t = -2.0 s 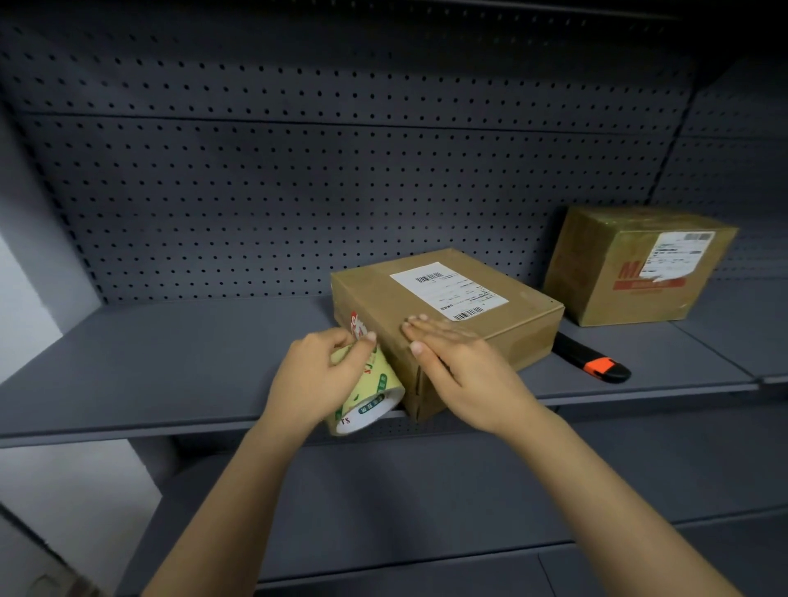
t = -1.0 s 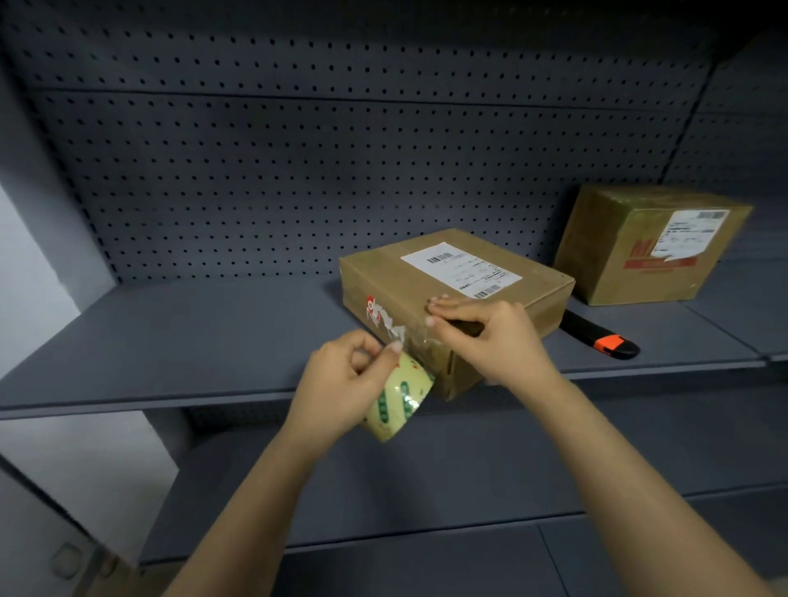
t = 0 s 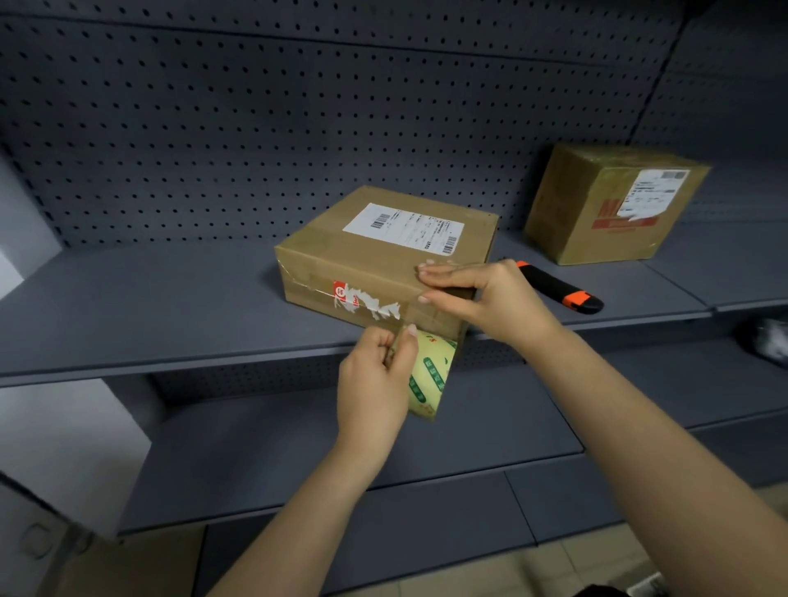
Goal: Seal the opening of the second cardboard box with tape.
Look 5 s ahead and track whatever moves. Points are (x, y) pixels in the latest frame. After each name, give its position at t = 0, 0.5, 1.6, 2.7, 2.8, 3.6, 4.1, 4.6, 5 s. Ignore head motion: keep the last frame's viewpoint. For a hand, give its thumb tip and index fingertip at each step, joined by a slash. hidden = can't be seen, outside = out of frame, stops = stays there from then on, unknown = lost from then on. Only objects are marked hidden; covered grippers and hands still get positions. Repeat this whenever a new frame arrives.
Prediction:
flat cardboard box with white shipping label: (388, 257) (390, 259) (396, 260) (403, 266) stops
yellow-green tape roll: (425, 373) (427, 371) (432, 386) (477, 378) (477, 379) (474, 380) (474, 379) (484, 376) (485, 377)
black and orange utility knife: (555, 287) (555, 287) (555, 287) (547, 271) (553, 256) (517, 337) (536, 341) (602, 326) (538, 284)
left hand: (411, 326)/(398, 363) (416, 324)/(404, 374) (412, 326)/(413, 340) (455, 325)/(453, 340) (455, 323)/(452, 339) (450, 324)/(451, 339) (451, 324)/(453, 339) (457, 322)/(459, 338) (463, 322)/(461, 340)
right hand: (425, 304)/(423, 273) (422, 302)/(423, 271) (423, 311)/(424, 273) (550, 276)/(556, 269) (557, 265)/(561, 255) (517, 348)/(520, 330) (540, 345)/(549, 342) (595, 333)/(605, 325) (533, 289)/(546, 276)

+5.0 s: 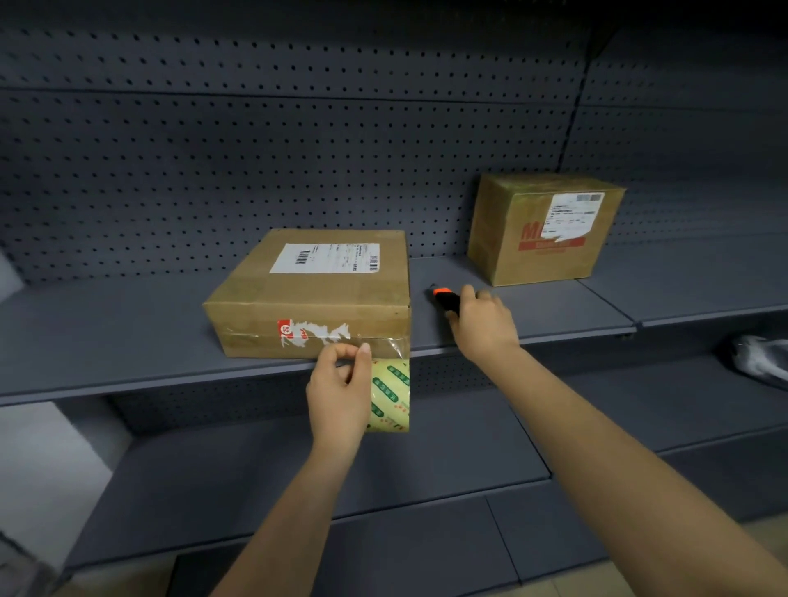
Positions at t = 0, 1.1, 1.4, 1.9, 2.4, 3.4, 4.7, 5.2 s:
yellow-green tape roll: (385, 395) (364, 416) (361, 412) (339, 413) (294, 431) (222, 458) (211, 430) (242, 458)
black and orange utility knife: (453, 304) (466, 316) stops
left hand: (364, 342)/(363, 359) (340, 368)/(339, 388) (339, 362)/(335, 378) (315, 362)/(315, 379) (268, 378)/(266, 397) (216, 399)/(207, 416) (247, 419)/(216, 436) (248, 422)/(239, 419)
right hand: (452, 309)/(466, 296) (372, 325)/(364, 283) (360, 320)/(359, 283) (369, 340)/(332, 297) (329, 347)/(290, 311) (237, 395)/(247, 396) (300, 392)/(301, 401) (291, 398)/(294, 406)

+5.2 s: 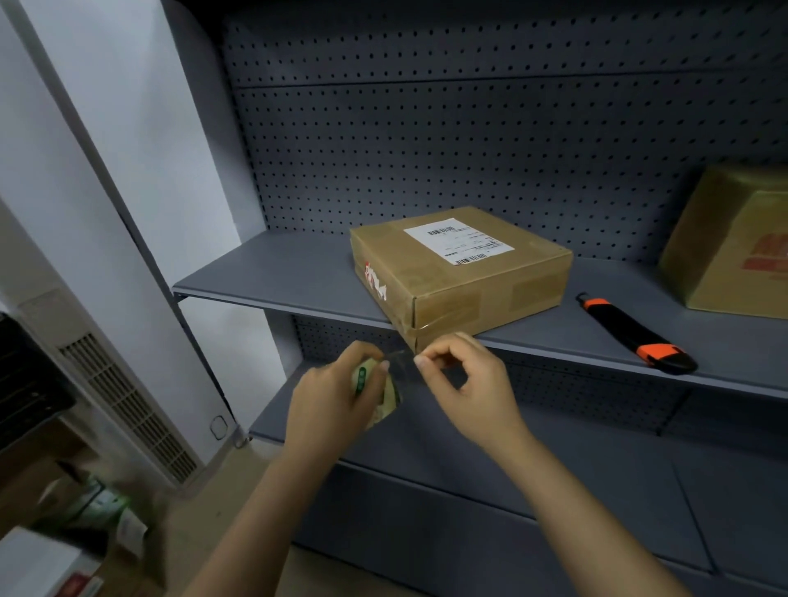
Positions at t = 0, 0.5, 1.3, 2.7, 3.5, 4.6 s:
yellow-green tape roll: (376, 391) (351, 376) (355, 375) (366, 347) (386, 315) (374, 310)
left hand: (386, 364)/(380, 360) (354, 349)/(353, 353) (359, 349)/(359, 353) (380, 330)/(354, 330) (400, 306)/(375, 306) (387, 301)/(362, 303)
right hand: (424, 357)/(425, 365) (429, 312)/(435, 295) (398, 324)/(427, 269) (436, 330)/(437, 339) (453, 305)/(452, 311) (406, 288)/(401, 262)

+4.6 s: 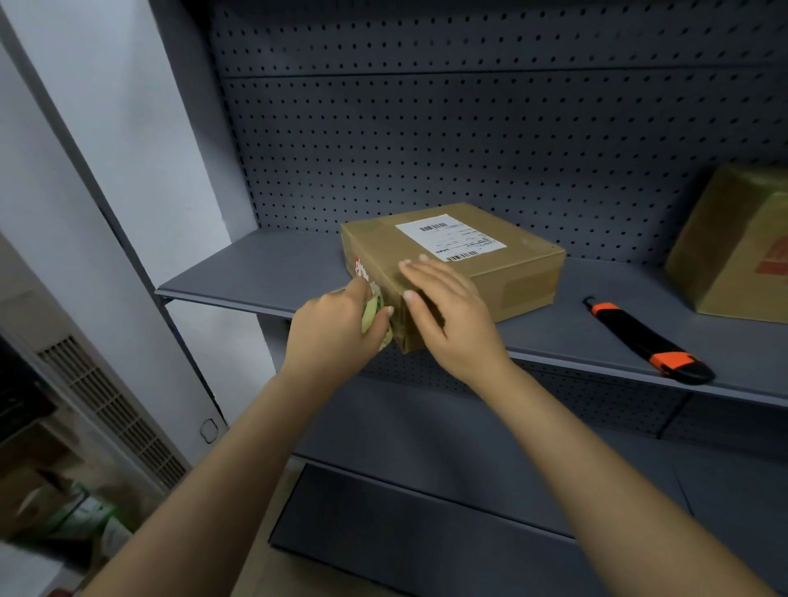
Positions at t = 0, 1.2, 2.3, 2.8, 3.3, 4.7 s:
flat cardboard box with white shipping label: (452, 266) (480, 264) (457, 269) stops
yellow-green tape roll: (374, 316) (359, 298) (406, 304) (408, 304) (412, 306) (424, 336)
black and orange utility knife: (646, 341) (646, 341) (646, 341) (646, 341) (646, 341) (457, 355)
left hand: (388, 307)/(361, 309) (387, 314)/(360, 312) (419, 310)/(398, 305) (420, 312)/(398, 307) (425, 311)/(403, 307) (427, 293)/(419, 295)
right hand: (409, 294)/(403, 265) (410, 311)/(417, 294) (452, 307)/(466, 303) (439, 325)/(462, 301) (514, 311)/(522, 297) (445, 362)/(453, 371)

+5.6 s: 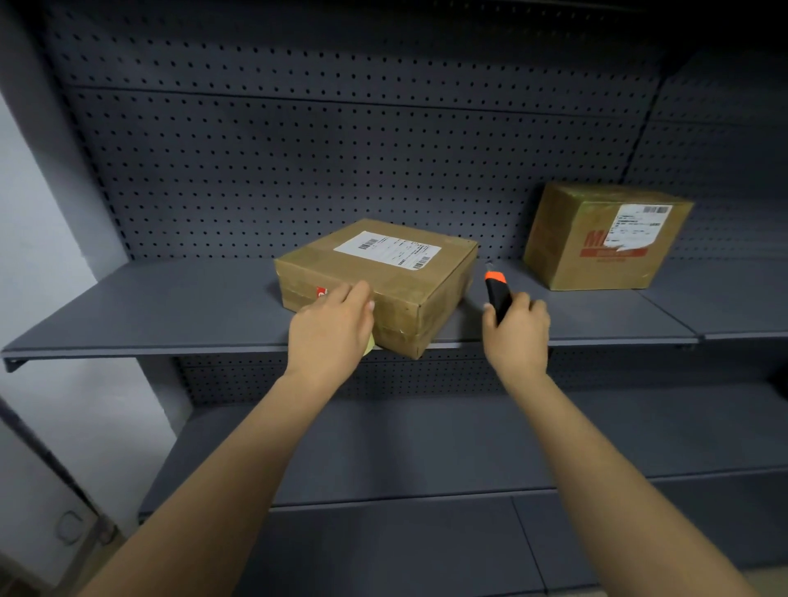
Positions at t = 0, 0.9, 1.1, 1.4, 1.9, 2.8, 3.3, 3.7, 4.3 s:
yellow-green tape roll: (368, 343) (367, 345) (326, 330) (346, 349) (355, 353) (322, 357) (387, 367) (534, 345) (583, 293)
left hand: (362, 303)/(356, 306) (356, 307)/(348, 311) (313, 290)/(302, 296) (336, 306)/(331, 315) (346, 311)/(343, 319) (329, 320)/(327, 323) (401, 336)/(394, 332) (560, 340)/(548, 308) (595, 304)/(585, 294)
right hand: (491, 303)/(512, 305) (397, 309)/(395, 288) (404, 310)/(405, 286) (393, 325)/(401, 289) (392, 319)/(401, 289) (345, 333)/(336, 324) (417, 339)/(412, 334) (566, 335)/(567, 335) (595, 303)/(594, 289)

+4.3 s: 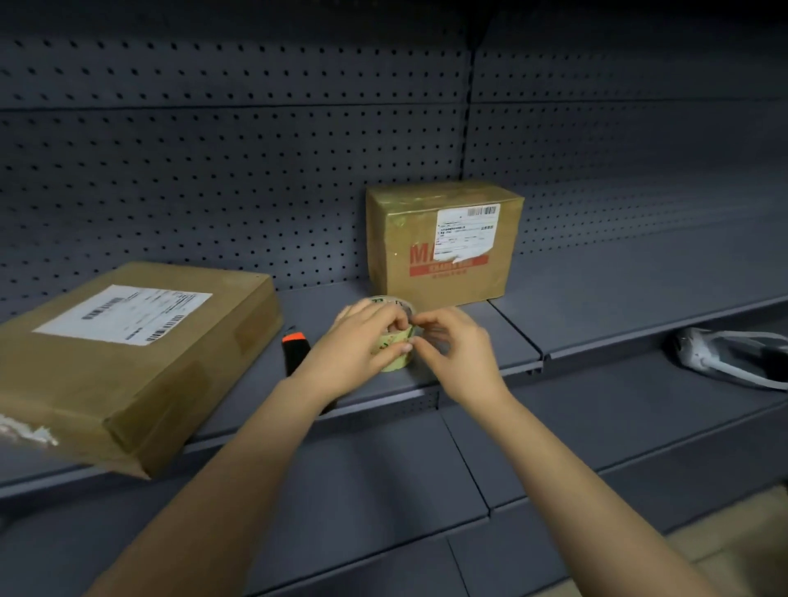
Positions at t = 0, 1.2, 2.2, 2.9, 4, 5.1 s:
flat cardboard box with white shipping label: (129, 357) (103, 356) (105, 357) (159, 343) (159, 335) (157, 335)
yellow-green tape roll: (392, 334) (343, 343) stops
left hand: (411, 344)/(400, 331) outside outside outside outside outside
right hand: (414, 340)/(411, 323) (1, 444)/(23, 417) (23, 484)/(36, 416) (14, 442)/(0, 402) outside outside

